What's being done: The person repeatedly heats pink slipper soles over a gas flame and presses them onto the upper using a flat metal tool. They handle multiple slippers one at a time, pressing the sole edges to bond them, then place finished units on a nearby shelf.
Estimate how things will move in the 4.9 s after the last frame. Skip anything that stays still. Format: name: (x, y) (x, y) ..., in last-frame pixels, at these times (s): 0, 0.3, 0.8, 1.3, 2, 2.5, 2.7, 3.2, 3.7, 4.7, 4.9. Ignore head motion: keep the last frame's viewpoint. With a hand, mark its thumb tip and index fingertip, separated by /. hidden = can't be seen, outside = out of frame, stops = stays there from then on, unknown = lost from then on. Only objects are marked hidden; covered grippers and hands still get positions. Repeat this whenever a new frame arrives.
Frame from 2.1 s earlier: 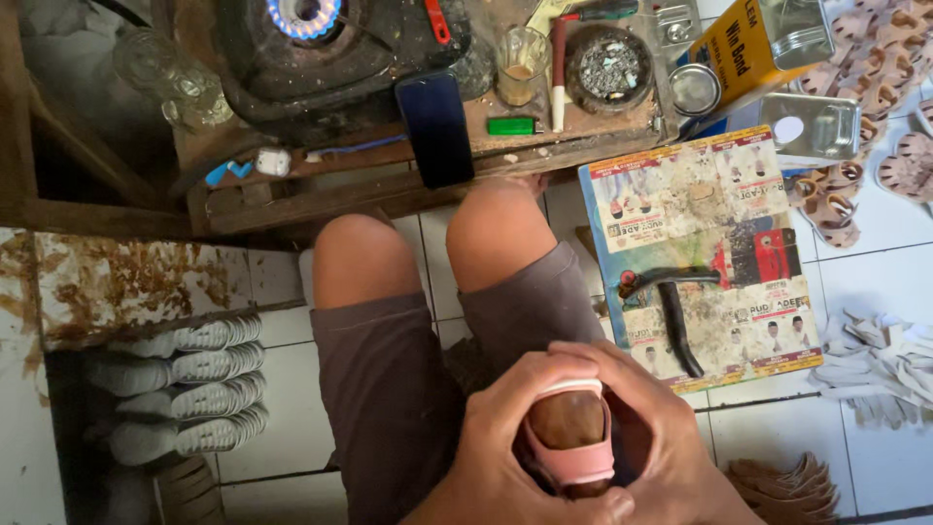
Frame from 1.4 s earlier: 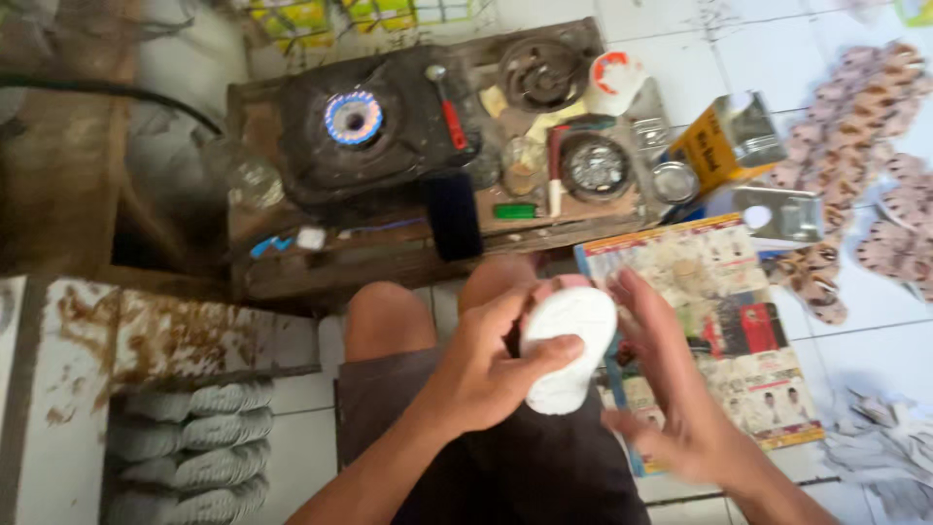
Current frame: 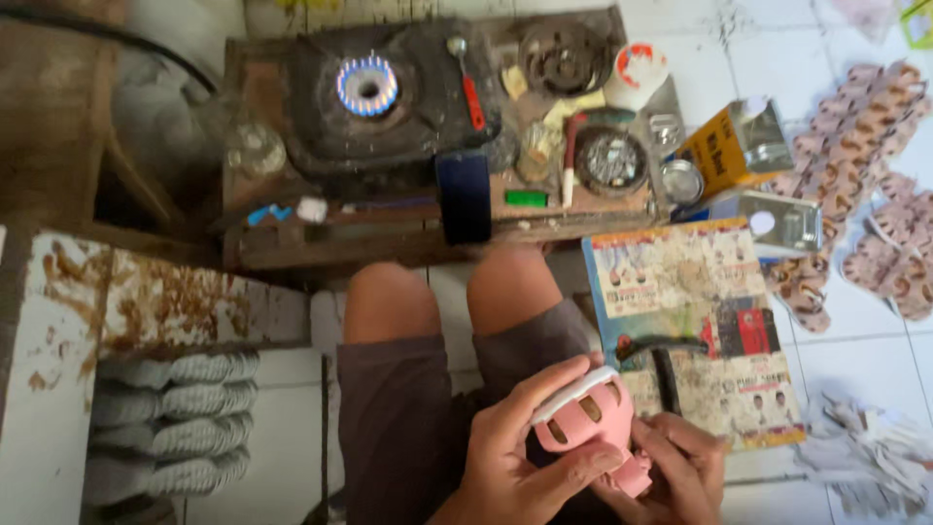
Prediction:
pink sandal with white sole: (589, 423) (612, 420) (750, 350) (740, 360) (682, 276) (580, 333) (577, 326) (468, 398) outside outside outside
left hand: (613, 459)/(583, 356) (626, 461)/(576, 341) (590, 385)/(583, 345) (572, 376)/(573, 350) (587, 318)/(590, 289) (609, 349)/(593, 291) (606, 339)/(577, 286) (474, 401)/(491, 348) outside/(26, 495) outside outside
right hand: (583, 461)/(640, 422) (620, 458)/(670, 430) (725, 354)/(760, 372) (726, 374)/(757, 378) (691, 338)/(644, 308) (603, 382)/(585, 339) (591, 372)/(584, 336) (556, 370)/(557, 346) (492, 274)/(485, 243) unknown

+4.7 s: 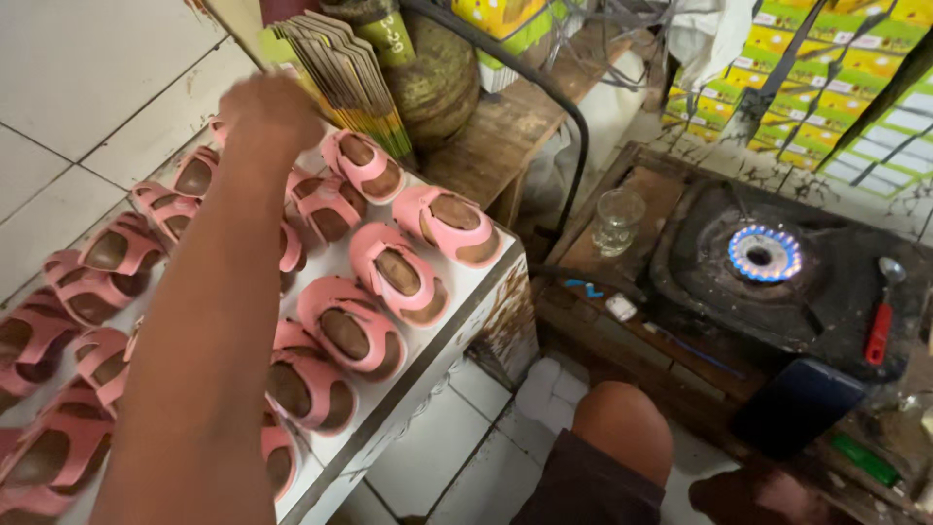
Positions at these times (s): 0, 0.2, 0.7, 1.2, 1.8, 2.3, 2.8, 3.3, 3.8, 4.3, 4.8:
pink sandal upper on a brown last: (325, 206) (325, 206) (419, 315) outside outside outside outside (922, 514) (895, 512) (906, 509) (911, 491)
white rubber sole: hidden hidden hidden hidden hidden (533, 388) (726, 203) (766, 213) (771, 218) (713, 256) (793, 240)
left hand: (335, 124)/(299, 99) (318, 162)/(284, 121) (420, 361)/(413, 368) (570, 396)/(569, 381) (550, 397)/(535, 379) (533, 387)/(530, 375) (714, 239)/(714, 197) (785, 225)/(740, 161) (758, 245)/(759, 187) (749, 255)/(728, 229) (786, 278)/(778, 223)

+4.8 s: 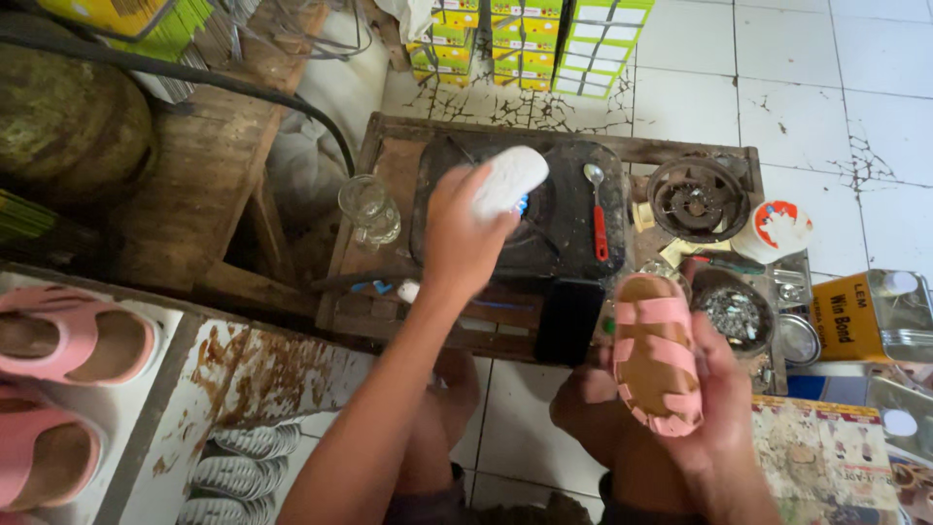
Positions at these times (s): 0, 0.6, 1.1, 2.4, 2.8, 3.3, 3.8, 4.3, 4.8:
pink sandal upper on a brown last: (656, 353) (458, 153) (442, 141) (456, 165) (645, 394) outside outside outside outside
white rubber sole: (504, 185) (522, 395) (502, 375) (496, 368) (488, 389) (511, 522) outside outside outside
left hand: (513, 222)/(488, 174) (520, 374)/(547, 360) (502, 360)/(515, 332) (494, 347)/(503, 315) (455, 356)/(479, 314) (455, 478)/(500, 429) outside/(518, 467) outside/(526, 472) outside
right hand: (697, 313)/(644, 298) (439, 156)/(461, 138) (422, 147)/(447, 127) (436, 156)/(454, 145) (697, 351)/(610, 335) outside/(617, 469) outside/(605, 516) outside/(593, 514) outside

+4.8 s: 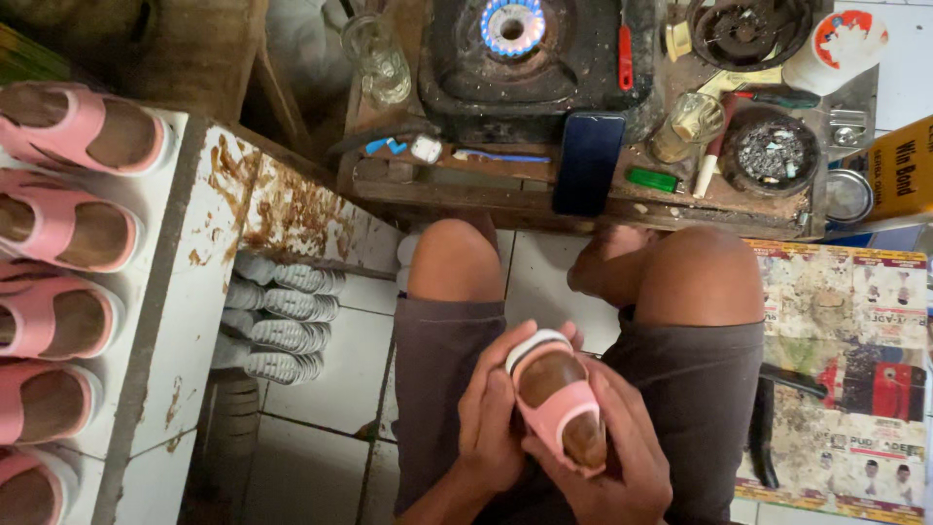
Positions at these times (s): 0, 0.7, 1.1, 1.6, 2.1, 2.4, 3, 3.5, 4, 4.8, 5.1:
pink sandal upper on a brown last: (560, 405) (546, 444) (545, 441) (549, 436) (560, 437) (568, 444) (640, 503) outside outside outside (591, 418)
white rubber sole: (536, 353) (521, 390) (520, 388) (521, 384) (527, 387) (533, 401) (612, 446) (603, 480) (593, 464) (589, 480) (620, 401)
left hand: (497, 373)/(531, 328) (476, 414)/(514, 368) (475, 416)/(514, 368) (479, 409)/(520, 364) (488, 414)/(522, 366) (498, 426)/(529, 377) (554, 510)/(589, 435) (564, 470)/(614, 460) (549, 462)/(586, 466) outside/(594, 471) (581, 419)/(571, 326)
right hand: (523, 432)/(595, 370) (516, 481)/(575, 404) (515, 481)/(572, 404) (517, 478)/(579, 401) (525, 473)/(587, 390) (530, 479)/(579, 389) outside/(622, 514) outside/(654, 492) outside/(640, 475) outside/(640, 440) (579, 509)/(591, 438)

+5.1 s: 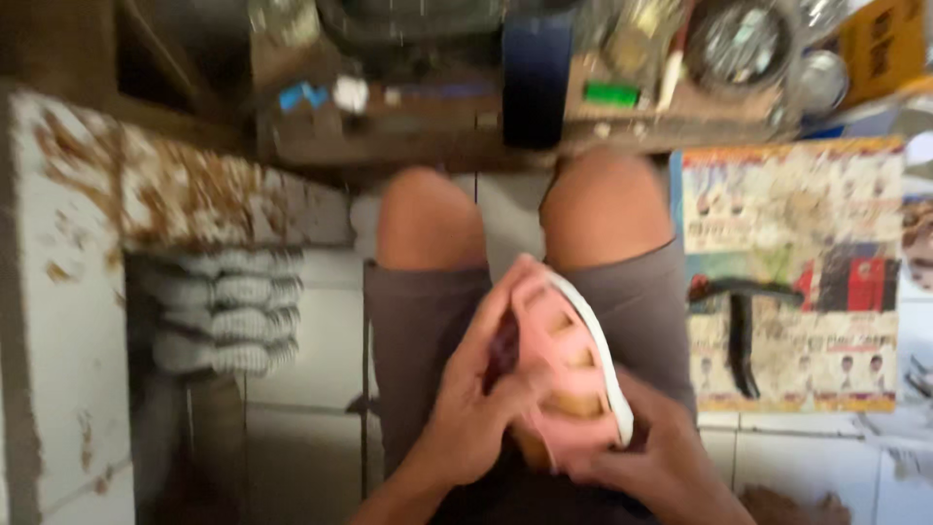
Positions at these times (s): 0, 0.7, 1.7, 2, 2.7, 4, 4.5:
pink sandal upper on a brown last: (566, 372) (545, 205) (525, 386) (533, 385) (595, 408) (540, 346) (537, 323)
white rubber sole: (595, 350) (548, 226) (568, 368) (574, 355) (612, 406) (579, 332) (575, 304)
black T-shaped metal tool: (741, 312) (741, 312) (741, 312) (741, 312) (740, 309) (725, 397) (729, 422)
left hand: (551, 382)/(531, 280) (576, 241)/(547, 159) (482, 373)/(512, 293) (540, 408)/(532, 308) (635, 473)/(620, 425) (511, 326)/(541, 279) (480, 278)/(516, 247)
right hand: (564, 463)/(571, 386) (592, 244)/(594, 199) (589, 459)/(599, 346) (598, 399)/(595, 340) (718, 313)/(734, 274) (662, 423)/(624, 386) (674, 422)/(634, 384)

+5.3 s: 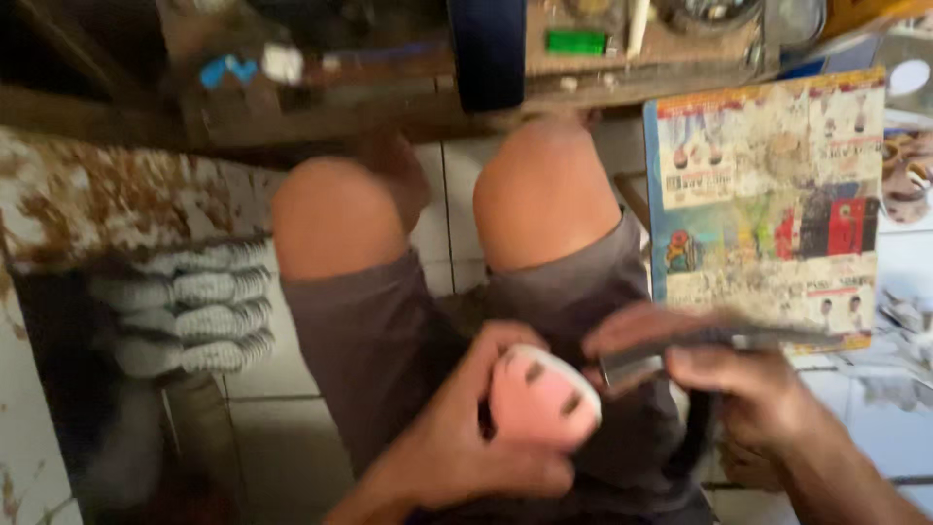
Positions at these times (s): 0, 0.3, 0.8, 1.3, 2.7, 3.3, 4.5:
pink sandal upper on a brown last: (542, 401) (528, 372) (528, 357) (521, 356) (514, 346) (510, 335) (530, 335)
white rubber sole: (563, 370) (545, 343) (557, 330) (564, 337) (556, 302) (550, 292) (555, 300)
black T-shaped metal tool: (707, 350) (677, 280) (681, 264) (710, 393) (702, 426) (706, 376) (724, 303)
left hand: (562, 478)/(553, 372) (552, 425)/(537, 347) (539, 392)/(546, 346) (494, 339)/(538, 311) (516, 331)/(525, 293) (507, 321)/(532, 291) (559, 370)/(546, 318)
right hand: (676, 362)/(609, 350) (636, 336)/(588, 332) (649, 319)/(588, 314) (644, 411)/(609, 378) (617, 426)/(594, 381) (629, 392)/(609, 349) (656, 344)/(605, 319)

